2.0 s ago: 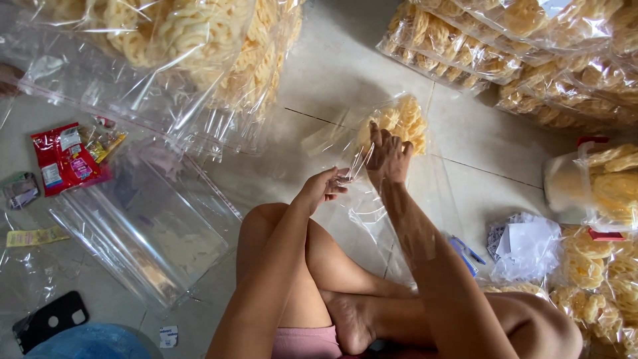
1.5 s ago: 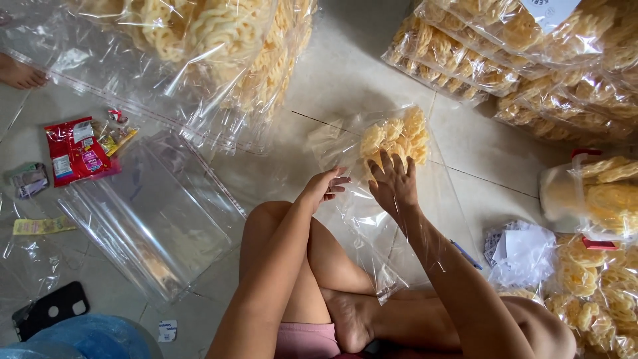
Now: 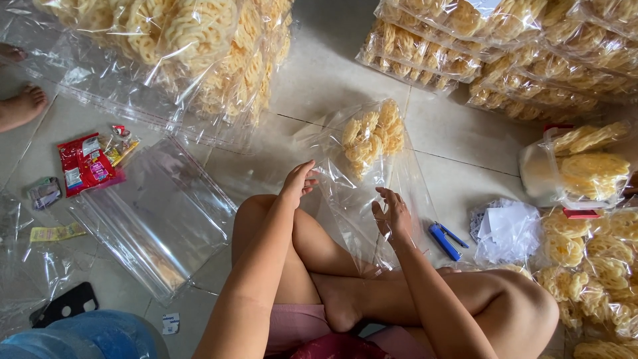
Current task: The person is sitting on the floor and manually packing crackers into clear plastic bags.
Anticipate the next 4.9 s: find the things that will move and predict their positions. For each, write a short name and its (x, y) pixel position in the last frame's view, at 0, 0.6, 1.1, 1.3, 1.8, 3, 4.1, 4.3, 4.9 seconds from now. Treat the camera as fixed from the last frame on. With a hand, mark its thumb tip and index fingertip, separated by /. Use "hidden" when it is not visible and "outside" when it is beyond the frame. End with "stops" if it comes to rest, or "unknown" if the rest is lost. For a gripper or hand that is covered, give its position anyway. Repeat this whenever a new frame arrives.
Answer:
large clear plastic bag of crackers: (369, 170) (370, 170) (369, 171) (369, 170) (370, 171) (358, 145) (370, 153) (373, 154) (379, 165)
left hand: (315, 159)/(313, 163) (316, 159)/(312, 163) (315, 159)/(311, 163) (316, 158)/(311, 162) (320, 158)/(315, 162) (330, 154)/(335, 162) (313, 155)/(321, 153) (317, 156)/(326, 154) (319, 157)/(323, 157)
right hand: (375, 204)/(377, 189) (374, 203)/(376, 190) (374, 203)/(376, 190) (374, 203)/(376, 190) (371, 196)/(378, 185) (353, 145)/(354, 142) (351, 153)/(345, 132) (355, 156)/(351, 136) (354, 158)/(353, 135)

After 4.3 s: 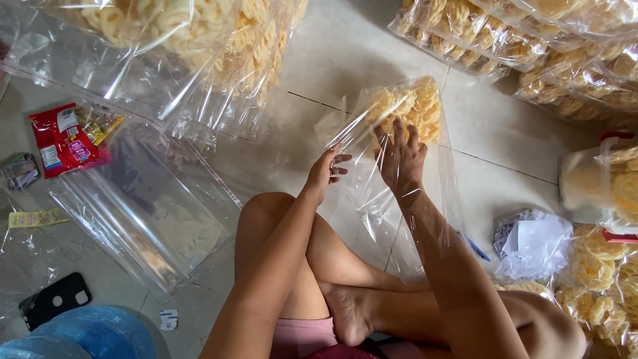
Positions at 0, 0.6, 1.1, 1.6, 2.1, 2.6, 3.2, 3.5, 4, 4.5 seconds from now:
large clear plastic bag of crackers: (399, 150) (405, 164) (409, 166) (408, 166) (415, 168) (407, 165) stops
small packet of round crackers: hidden hidden hidden hidden hidden hidden outside outside outside (632, 332)
left hand: (333, 150)/(343, 146) (336, 151)/(340, 149) (338, 153)/(337, 153) (337, 153)/(336, 154) (338, 146)/(339, 152) (338, 159)/(334, 158) (323, 162)/(321, 156) (328, 164)/(329, 160) (330, 165)/(330, 161) (329, 162)/(326, 156)
right hand: (378, 152)/(376, 129) (377, 156)/(378, 128) (379, 158)/(380, 129) (379, 158)/(380, 128) (386, 175)/(395, 139) (413, 292)/(413, 274) (624, 344)/(620, 344) outside outside (604, 321)/(626, 320)

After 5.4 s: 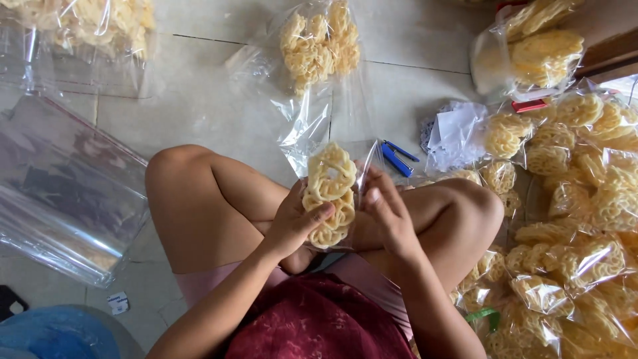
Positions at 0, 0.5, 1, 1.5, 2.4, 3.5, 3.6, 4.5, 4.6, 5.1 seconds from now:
large clear plastic bag of crackers: (317, 85) (317, 85) (316, 89) (317, 88) (325, 108) (329, 113) (326, 113) (329, 86) (324, 85) (321, 96)
small packet of round crackers: (330, 195) (454, 204) (388, 263) (343, 192) (284, 90) (280, 96) (279, 95) (281, 62) (279, 63) hidden
left hand: (341, 211)/(337, 179) (352, 216)/(329, 163) (338, 177)/(332, 178) (340, 169)/(352, 157) (266, 93)/(266, 94) (276, 93)/(275, 104) (274, 95)/(278, 104) (263, 94)/(278, 94) (266, 95)/(277, 95) (277, 94)/(259, 84)
right hand: (366, 189)/(355, 165) (480, 200)/(479, 178) (387, 251)/(381, 236) (346, 174)/(357, 165) (292, 106)/(294, 85) (309, 107)/(320, 67) (303, 106)/(312, 71) (282, 80)/(287, 46) (296, 72)/(304, 48) (312, 71)/(319, 51)

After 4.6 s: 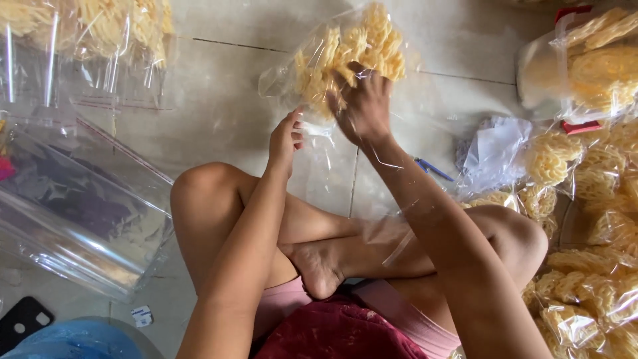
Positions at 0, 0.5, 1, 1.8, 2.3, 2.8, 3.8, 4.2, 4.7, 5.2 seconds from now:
large clear plastic bag of crackers: (354, 95) (350, 107) (359, 105) (357, 97) (360, 105) (360, 104) (369, 89) (370, 97) stops
left hand: (294, 111)/(304, 108) (308, 114)/(285, 97) (310, 115)/(290, 96) (307, 120)/(290, 97) (306, 122)/(302, 106) (304, 111)/(312, 118) (297, 106)/(307, 100) (292, 102)/(302, 104) (280, 112)/(288, 115) (283, 115)/(288, 116)
right hand: (330, 90)/(339, 63) (345, 86)/(354, 63) (353, 75)/(363, 57) (314, 115)/(326, 77) (312, 115)/(317, 84) (316, 115)/(312, 96) (329, 100)/(311, 75) (357, 143)/(343, 129) (427, 226)/(426, 217) (552, 235)/(595, 214)

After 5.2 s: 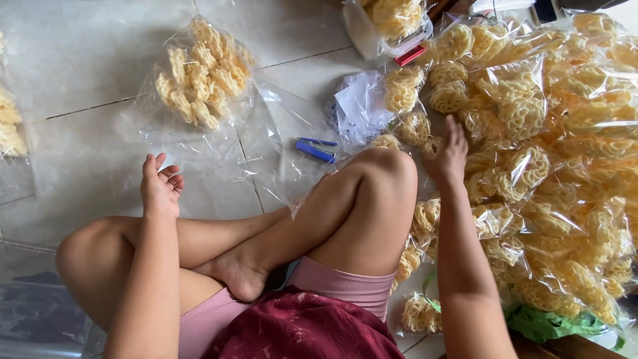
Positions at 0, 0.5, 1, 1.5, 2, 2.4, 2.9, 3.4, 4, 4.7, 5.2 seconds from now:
small packet of round crackers: (419, 135) (532, 129) (453, 112) (213, 211) (192, 232) (202, 243) (216, 277) (260, 282) (372, 156) (306, 155) (237, 165)
left hand: (150, 154)/(164, 154) (153, 159)/(161, 157) (193, 201)/(194, 187) (173, 232)/(202, 192) (173, 247)/(198, 214) (185, 253)/(205, 225) (212, 261)/(225, 244) (265, 296)/(263, 277) (310, 183)/(270, 141) (252, 180)/(247, 182) (242, 195)/(234, 201)
right hand: (428, 157)/(447, 124) (555, 152)/(565, 154) (415, 123)/(418, 109) (270, 226)/(260, 210) (223, 261)/(217, 217) (227, 258)/(235, 218) (238, 251)/(240, 228) (269, 285)/(256, 247) (405, 180)/(410, 141) (321, 188)/(304, 153) (260, 172)/(263, 163)

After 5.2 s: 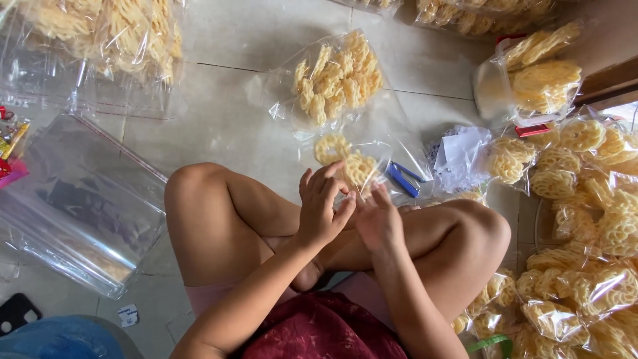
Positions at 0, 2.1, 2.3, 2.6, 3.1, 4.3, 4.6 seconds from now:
large clear plastic bag of crackers: (341, 110) (336, 128) stops
right hand: (369, 180)/(372, 172) (348, 194)/(349, 162) (341, 193)/(345, 170) (334, 191)/(336, 165) (329, 190)/(327, 170) (331, 193)/(325, 176) (331, 173)/(329, 158)

